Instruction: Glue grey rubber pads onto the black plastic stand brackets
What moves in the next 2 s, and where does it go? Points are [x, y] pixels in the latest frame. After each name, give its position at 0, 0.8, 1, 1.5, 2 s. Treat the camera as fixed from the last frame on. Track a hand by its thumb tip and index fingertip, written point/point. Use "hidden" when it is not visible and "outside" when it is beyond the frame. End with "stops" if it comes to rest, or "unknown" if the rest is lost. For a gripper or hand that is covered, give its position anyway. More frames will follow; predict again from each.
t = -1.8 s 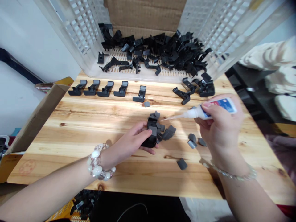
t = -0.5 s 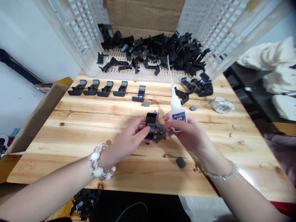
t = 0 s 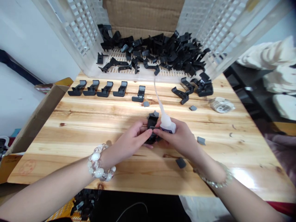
white glue bottle with blue label: [167, 124] [173, 122] [172, 122] [173, 122] [173, 119]
black plastic stand bracket: [152, 129] [154, 135] stops
left hand: [155, 129]/[155, 126] [157, 133]/[158, 132] [157, 134]/[157, 132] [158, 134]/[159, 132] [159, 135]/[161, 130]
right hand: [153, 131]/[157, 128] [158, 124]/[162, 125] [158, 124]/[161, 125] [157, 124]/[163, 121] [157, 124]/[164, 121]

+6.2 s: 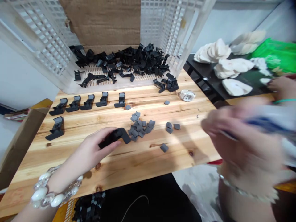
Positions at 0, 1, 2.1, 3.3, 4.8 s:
white glue bottle with blue label: [271, 122] [149, 113] [145, 120] [142, 128] [168, 104]
black plastic stand bracket: [115, 137] [127, 135] [126, 133] [131, 142] [131, 135]
grey rubber pad: hidden hidden [134, 132] [131, 137] [133, 134]
left hand: [120, 142]/[121, 131] [127, 123]/[129, 124] [133, 133]/[131, 129] [136, 139]/[139, 132] [135, 134]/[140, 133]
right hand: [213, 115]/[213, 112] [136, 128]/[141, 120] [136, 131]/[139, 124] [132, 137]/[132, 134] [164, 104]/[169, 99]

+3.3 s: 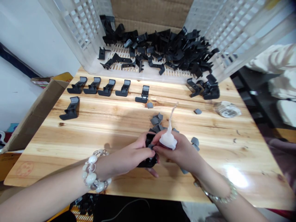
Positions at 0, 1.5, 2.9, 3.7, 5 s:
white glue bottle with blue label: [168, 140] [219, 122] [219, 122] [218, 124] [221, 125]
black plastic stand bracket: [149, 152] [153, 145] stops
left hand: [157, 151]/[160, 141] [158, 145]/[165, 146] stops
right hand: [153, 148]/[154, 144] [211, 119]/[222, 115] [209, 120]/[222, 114] [209, 120]/[220, 114] [209, 123]/[223, 116]

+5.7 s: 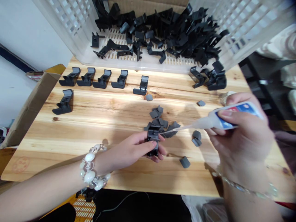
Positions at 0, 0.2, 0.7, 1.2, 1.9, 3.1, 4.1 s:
white glue bottle with blue label: [231, 117] [238, 116] [235, 118] [235, 119] [237, 119] [182, 120] [177, 128]
black plastic stand bracket: [152, 141] [151, 141] [150, 143] [150, 143] [150, 143] [150, 133] [152, 137]
left hand: [159, 142]/[165, 143] [157, 140]/[164, 142] [157, 139]/[163, 143] [158, 140]/[163, 142] [158, 140]/[163, 143] [157, 136]/[160, 137] [159, 138]/[159, 144]
right hand: [217, 114]/[234, 106] [221, 113]/[241, 106] [217, 115]/[239, 108] [217, 116]/[240, 108] [219, 115]/[243, 109] [181, 119]/[181, 120] [157, 139]/[160, 133]

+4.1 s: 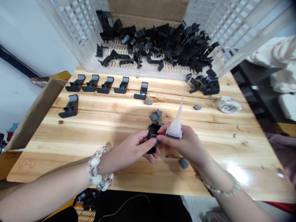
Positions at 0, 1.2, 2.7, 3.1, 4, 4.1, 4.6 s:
black plastic stand bracket: [153, 138] [152, 141] [148, 145] [148, 145] [147, 147] stops
left hand: [158, 139]/[159, 145] [160, 143]/[159, 147] [155, 133]/[159, 140] [154, 133]/[159, 140] [156, 137]/[157, 144] stops
right hand: [156, 139]/[160, 134] [160, 130]/[162, 132] [160, 129]/[161, 130] [160, 130]/[161, 131] [158, 134]/[159, 133] stops

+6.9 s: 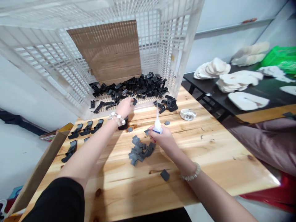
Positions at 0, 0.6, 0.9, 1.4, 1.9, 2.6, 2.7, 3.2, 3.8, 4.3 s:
white glue bottle with blue label: [157, 128] [160, 130] [150, 143] [143, 147] [142, 149] [140, 153] [140, 152] [139, 152] [141, 148] [138, 151]
black plastic stand bracket: [133, 101] [138, 119] [130, 145] [134, 157] [131, 169] [126, 157] [125, 157] [125, 156] [131, 158] [132, 162]
grey rubber pad: [147, 132] [148, 129] [138, 144] [133, 149] [131, 156] [128, 159] [127, 159] [126, 155] [129, 156] [128, 162]
left hand: [133, 106]/[135, 102] [142, 113]/[145, 113] [123, 150]/[136, 141] [129, 157]/[128, 141] [128, 155]/[131, 153] [128, 161]/[128, 148] [127, 159]/[126, 148] [127, 158]/[125, 147] [128, 160]/[129, 140] [128, 169]/[134, 145]
right hand: [149, 132]/[150, 130] [149, 129]/[152, 128] [140, 144]/[143, 143] [134, 149]/[137, 147] [133, 156]/[133, 155] [131, 158]/[131, 159] [131, 158]/[131, 159] [127, 159]/[128, 153] [129, 154]/[134, 152] [126, 160]/[132, 159]

